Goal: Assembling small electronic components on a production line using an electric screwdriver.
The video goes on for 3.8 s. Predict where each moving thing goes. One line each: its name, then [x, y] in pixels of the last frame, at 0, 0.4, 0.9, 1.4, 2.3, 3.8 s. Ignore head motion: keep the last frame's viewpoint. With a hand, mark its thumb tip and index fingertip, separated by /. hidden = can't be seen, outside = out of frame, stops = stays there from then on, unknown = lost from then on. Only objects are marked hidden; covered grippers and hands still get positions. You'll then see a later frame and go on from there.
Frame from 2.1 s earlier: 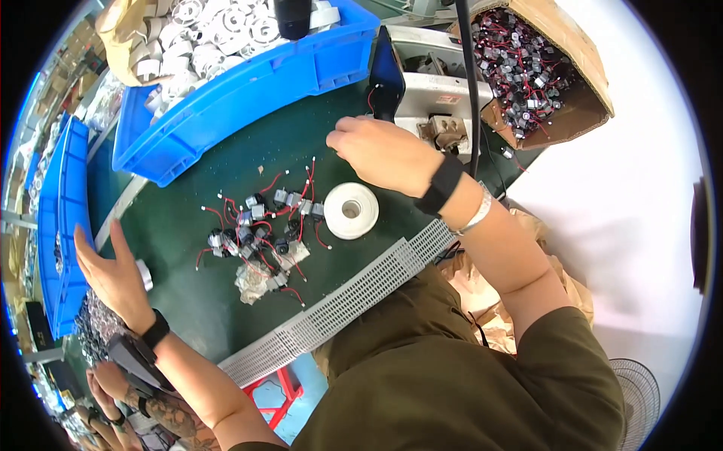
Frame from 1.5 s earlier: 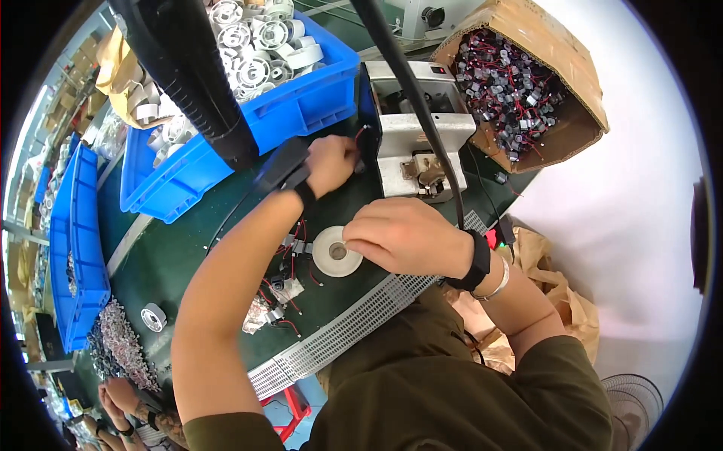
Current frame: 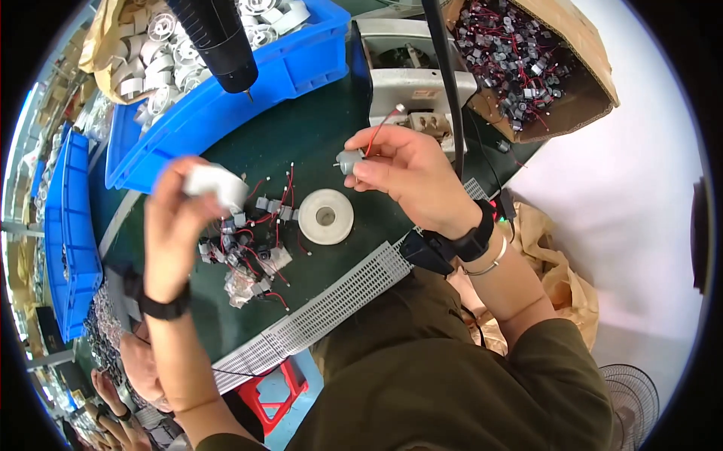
black electric screwdriver: [215, 39] [215, 39] [215, 39] [215, 39] [215, 39] [280, 97]
small motor with red wire: [350, 161] [357, 174] [346, 178] [344, 158] [326, 212] [320, 217]
round white plastic housing: [216, 186] [317, 211] [343, 225] [323, 217] [324, 226] [324, 226]
left hand: [204, 182]/[207, 160] [313, 194]/[315, 199] [342, 231]/[329, 193] [345, 231]/[317, 184] [323, 225]/[315, 228] [279, 224]/[271, 212]
right hand: [360, 165]/[347, 144] [364, 175]/[351, 153] [354, 188]/[342, 164] [349, 169]/[342, 145] [342, 216]/[333, 195] unknown

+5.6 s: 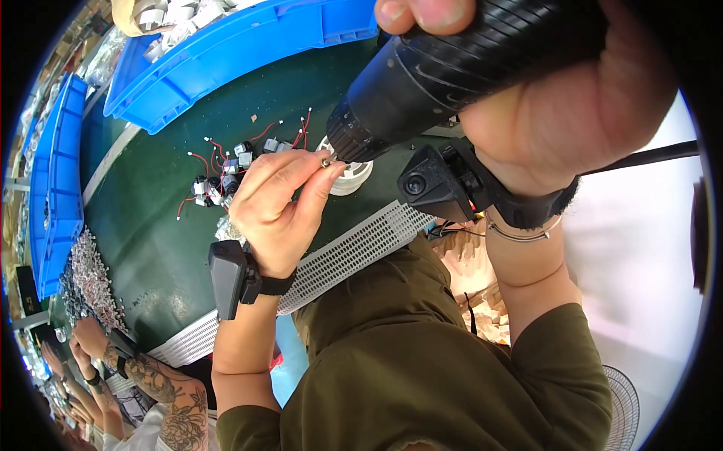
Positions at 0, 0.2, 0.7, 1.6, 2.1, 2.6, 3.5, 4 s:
black electric screwdriver: [463, 62] [455, 59] [406, 69] [411, 68] hidden hidden [402, 74] [424, 56]
left hand: [332, 170]/[320, 157] [339, 162]/[319, 149] [343, 185]/[333, 158] [348, 186]/[339, 157] [350, 162]/[346, 155] [348, 173]/[327, 139] [345, 186]/[340, 161] [350, 184]/[344, 159]

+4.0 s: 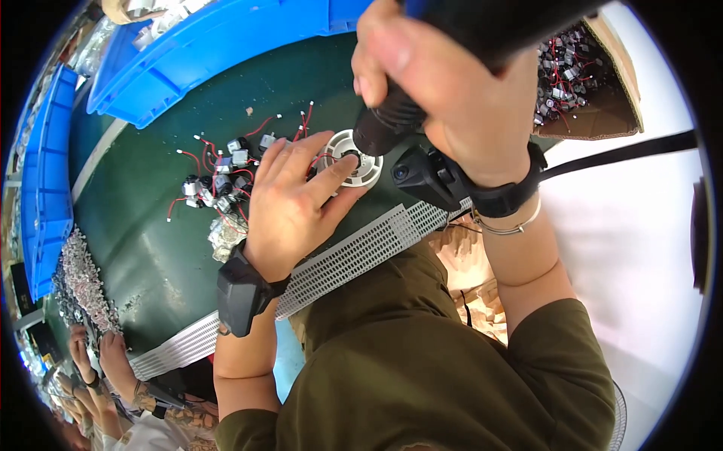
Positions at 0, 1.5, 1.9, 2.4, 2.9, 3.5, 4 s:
black electric screwdriver: [446, 56] outside stops
small motor with red wire: [351, 159] [102, 204] stops
round white plastic housing: [354, 159] [103, 203] stops
small motor with red wire: hidden [179, 172] [252, 210] [356, 171] [410, 137] [355, 147] [346, 162]
round white plastic housing: hidden hidden hidden hidden [248, 128] [346, 163] [344, 165]
left hand: [354, 187]/[348, 161] [167, 167]/[175, 166] [234, 200]/[265, 195] outside/[217, 2] [271, 134]/[228, 61] [365, 182]/[340, 128] [362, 185]/[328, 131]
right hand: [353, 40]/outside [344, 83]/[338, 54] [266, 228]/[228, 187] [361, 186]/[349, 159] [414, 148]/[406, 117] [360, 165]/[355, 133] [359, 165]/[356, 150]

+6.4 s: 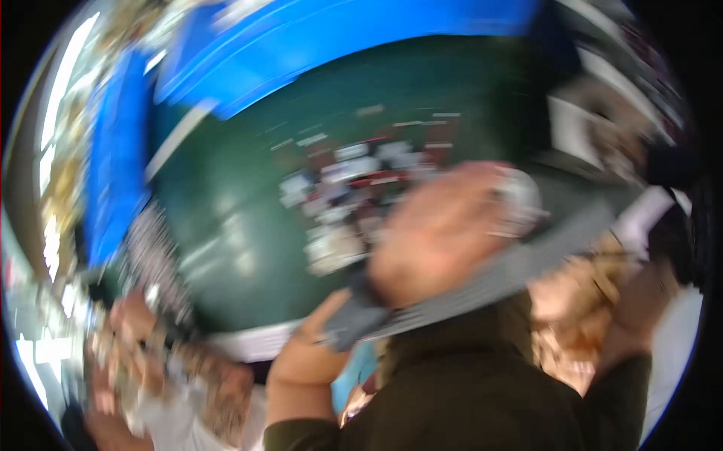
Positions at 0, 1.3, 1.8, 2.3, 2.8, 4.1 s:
black electric screwdriver: hidden [689, 195] [688, 188] [674, 166] [671, 179] hidden
round white plastic housing: [514, 203] [485, 192] [482, 194] [478, 193] [481, 192] [510, 215]
left hand: [487, 238]/[496, 210] [474, 220]/[488, 192] [470, 220]/[483, 192] [466, 221]/[481, 191] [470, 217]/[481, 191] [498, 216]/[500, 199]

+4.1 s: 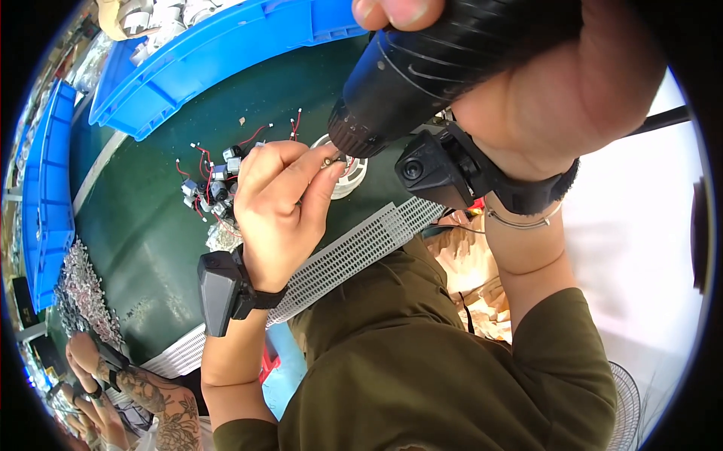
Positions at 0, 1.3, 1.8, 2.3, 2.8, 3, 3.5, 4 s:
black electric screwdriver: [452, 62] [391, 68] [373, 71] [409, 38] outside outside outside outside
small motor with red wire: hidden [337, 161] [336, 160] [341, 158] [119, 205] [114, 206] [91, 209] hidden
round white plastic housing: [342, 167] [339, 162] [339, 161] [343, 159] [111, 217] [107, 210] [107, 210] hidden
small motor with red wire: hidden hidden hidden hidden hidden hidden [224, 164] [305, 145]
left hand: [334, 171]/[328, 155] [343, 189]/[340, 164] [348, 190]/[341, 164] [345, 189]/[339, 162] [131, 197]/[116, 192] [153, 181]/[141, 186] [200, 178]/[179, 145] [181, 37]/[158, 44]

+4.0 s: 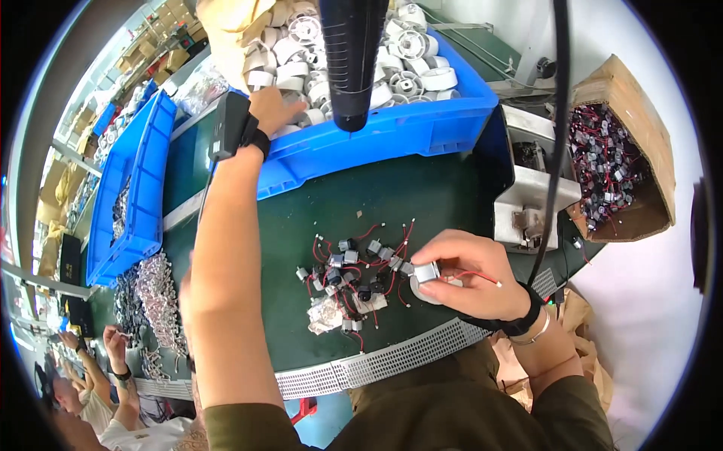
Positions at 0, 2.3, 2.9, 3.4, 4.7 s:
black electric screwdriver: [352, 56] [557, 170] [553, 179] [523, 190] [503, 190]
small motor with red wire: [426, 272] [437, 276] stops
left hand: [300, 107]/[275, 104] [420, 289]/[426, 267] [420, 290]/[426, 267] [431, 293]/[431, 272] [437, 294]/[436, 274]
right hand: [425, 292]/[411, 261] [592, 177]/[600, 161] [578, 184]/[588, 160] [599, 194]/[544, 173] [461, 237]/[477, 173]

